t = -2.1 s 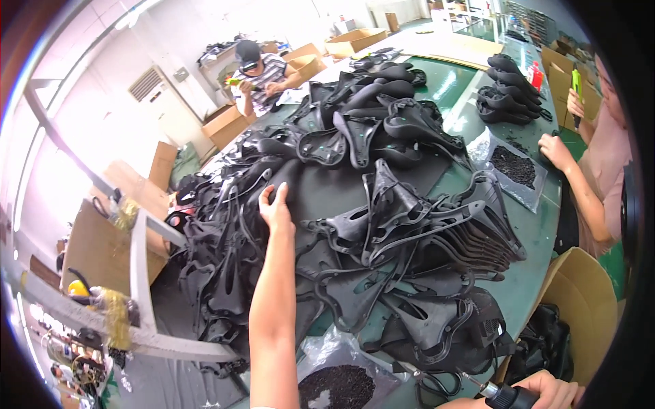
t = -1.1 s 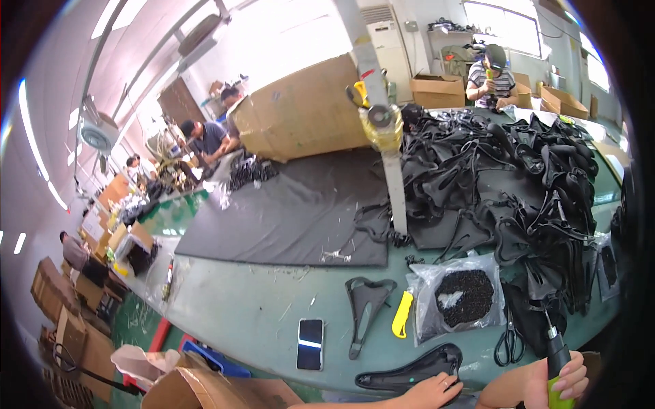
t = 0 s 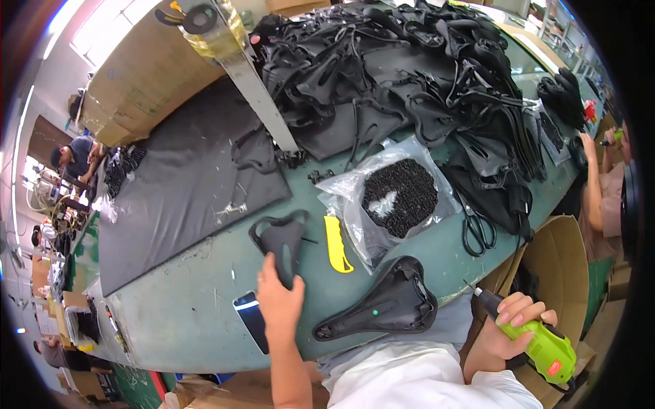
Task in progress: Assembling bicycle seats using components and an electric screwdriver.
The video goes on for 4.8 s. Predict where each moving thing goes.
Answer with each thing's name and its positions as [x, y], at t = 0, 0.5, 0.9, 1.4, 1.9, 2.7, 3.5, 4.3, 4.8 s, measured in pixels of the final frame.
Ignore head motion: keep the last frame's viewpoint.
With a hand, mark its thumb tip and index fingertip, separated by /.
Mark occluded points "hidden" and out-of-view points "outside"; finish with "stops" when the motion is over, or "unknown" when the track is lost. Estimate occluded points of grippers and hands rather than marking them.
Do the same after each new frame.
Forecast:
green electric screwdriver: [532, 339] [537, 330] [539, 330] [537, 334] [532, 331] [455, 289] [459, 267] [504, 324] [479, 320]
black plastic saddle base shell: [283, 243] [284, 261] [397, 301] [394, 300] [396, 297] stops
left hand: [298, 278]/[268, 256] [307, 309]/[291, 280] [383, 339]/[386, 307] [385, 339]/[403, 307] [384, 341]/[414, 302] [389, 333]/[421, 303] [388, 336]/[415, 299] [392, 320]/[409, 304] [397, 318]/[411, 303]
right hand: [529, 336]/[543, 311] [543, 333]/[553, 308] [532, 336]/[553, 312] [523, 340]/[546, 317] [515, 340]/[539, 315] [441, 318]/[436, 287] [445, 298]/[444, 281] [463, 338]/[500, 303] [433, 321]/[456, 296]

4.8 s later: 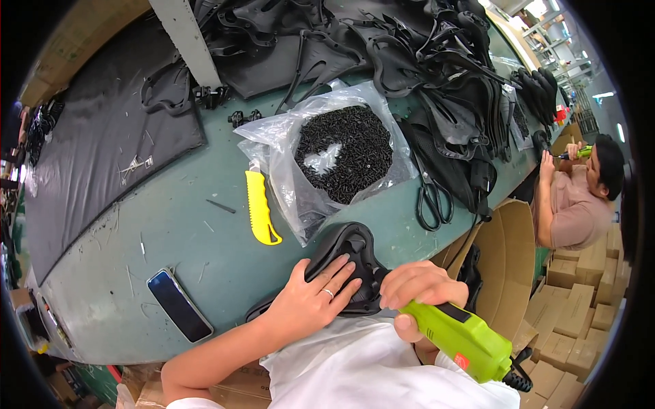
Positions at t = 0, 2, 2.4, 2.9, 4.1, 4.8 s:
green electric screwdriver: [450, 329] [422, 242] [446, 309] [469, 335] [393, 348] [364, 332]
black padded bicycle saddle: [333, 279] [379, 264] [382, 261] [375, 267] [364, 268] [367, 261]
black plastic saddle base shell: [338, 274] [379, 264] [383, 262] [378, 267] [366, 267] [369, 261]
left hand: [337, 300]/[353, 283] [332, 157]/[325, 157] [357, 300]/[349, 299] [355, 320]/[338, 298] [324, 289]/[304, 284] [318, 295]/[304, 282]
right hand: [390, 324]/[423, 298] [388, 250]/[405, 236] [382, 313]/[413, 290] [390, 351]/[439, 312] [319, 342]/[355, 319] [292, 337]/[307, 314]

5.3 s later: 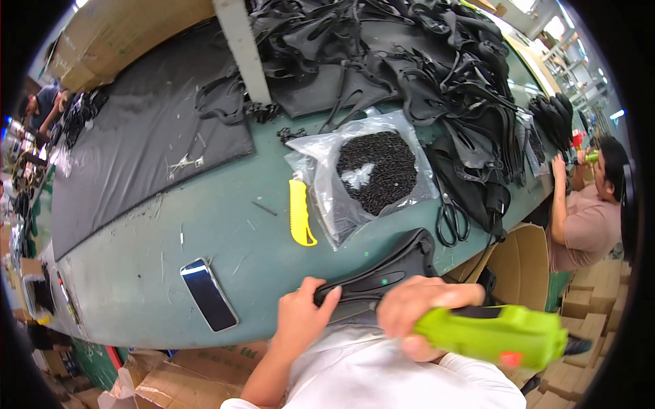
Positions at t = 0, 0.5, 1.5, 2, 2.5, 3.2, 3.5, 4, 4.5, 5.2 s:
green electric screwdriver: [476, 332] [476, 297] [460, 300] [469, 292] [499, 313] [509, 307] [524, 313] [514, 269] [481, 272] [506, 311]
left hand: [339, 292]/[323, 285] outside [370, 178]/[366, 172] [378, 181]/[372, 177] [388, 296]/[386, 292] [397, 304]/[395, 296] [396, 266]/[383, 230] [388, 257]/[382, 239] [388, 258]/[383, 238] [388, 245]/[379, 230]
right hand: [393, 341]/[447, 302] [421, 284]/[462, 259] [413, 284]/[455, 264] [420, 279]/[457, 256] [440, 310]/[476, 288] [455, 313]/[490, 283] [488, 290]/[518, 280] [468, 250]/[500, 233] [412, 253]/[448, 236] [437, 303]/[481, 282]

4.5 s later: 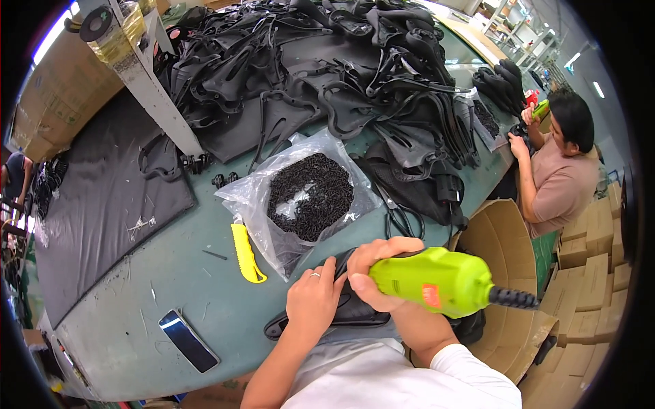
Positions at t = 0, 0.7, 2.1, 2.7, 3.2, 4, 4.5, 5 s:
green electric screwdriver: [425, 280] [460, 314] [478, 335] [464, 326] [453, 339] [457, 317] [454, 325] [445, 342]
left hand: [342, 278]/[331, 260] [335, 267]/[324, 254] [373, 331]/[368, 310] [371, 323]/[367, 306] stops
right hand: [348, 275]/[377, 253] [382, 320]/[421, 293] [423, 353]/[461, 317] [396, 334]/[434, 306] [388, 346]/[412, 319] [390, 323]/[423, 290] [387, 333]/[420, 305] [379, 344]/[405, 318]

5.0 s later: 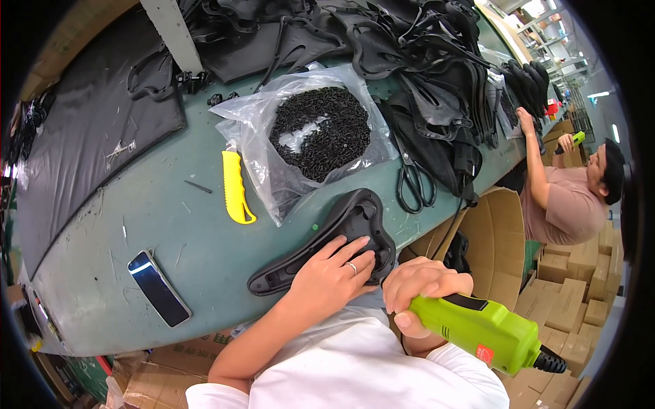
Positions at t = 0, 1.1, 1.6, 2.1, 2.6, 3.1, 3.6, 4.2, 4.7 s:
green electric screwdriver: [466, 326] [468, 319] [466, 318] [511, 299] [496, 305] [498, 305] [494, 290] [494, 311] [482, 310]
black padded bicycle saddle: [333, 248] [333, 249] [334, 247] [354, 253] [387, 251] [387, 251] [350, 252] [342, 251] [342, 251]
black plastic saddle base shell: [336, 245] [336, 246] [337, 244] [357, 250] [389, 251] [389, 251] [353, 250] [345, 250] [345, 248]
left hand: [367, 286]/[368, 265] [371, 287]/[371, 263] [368, 286]/[368, 264] [366, 289]/[371, 266] [305, 145]/[296, 141] [320, 166]/[305, 172] [353, 280]/[348, 276] [364, 292]/[357, 289] [364, 268]/[345, 270]
right hand: [387, 317]/[427, 291] [390, 319]/[420, 288] [394, 316]/[428, 292] [435, 309]/[483, 273] [430, 303]/[479, 273] [430, 301]/[481, 272] [418, 294]/[459, 258] [417, 322]/[471, 284] [421, 298]/[465, 279]

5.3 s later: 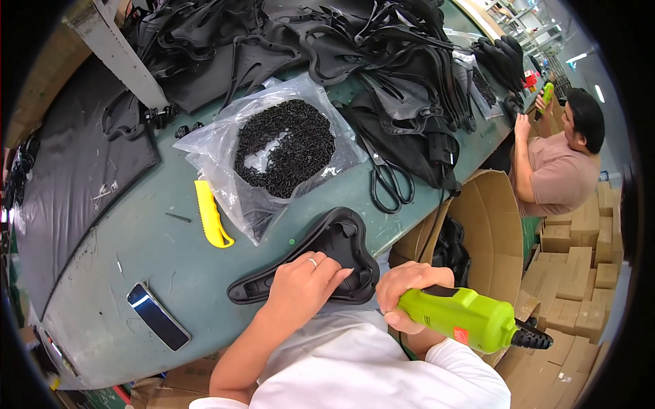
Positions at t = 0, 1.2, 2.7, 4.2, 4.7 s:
green electric screwdriver: [450, 315] [456, 221] [440, 247] [431, 235] [428, 232]
left hand: [349, 275]/[330, 277] [325, 242]/[306, 230] [308, 193]/[300, 189] [293, 166]/[286, 164] [286, 154]/[283, 150]
right hand: [382, 317]/[417, 284] [391, 205]/[429, 182] [372, 247]/[408, 214] [367, 239]/[399, 203] [367, 236]/[398, 198]

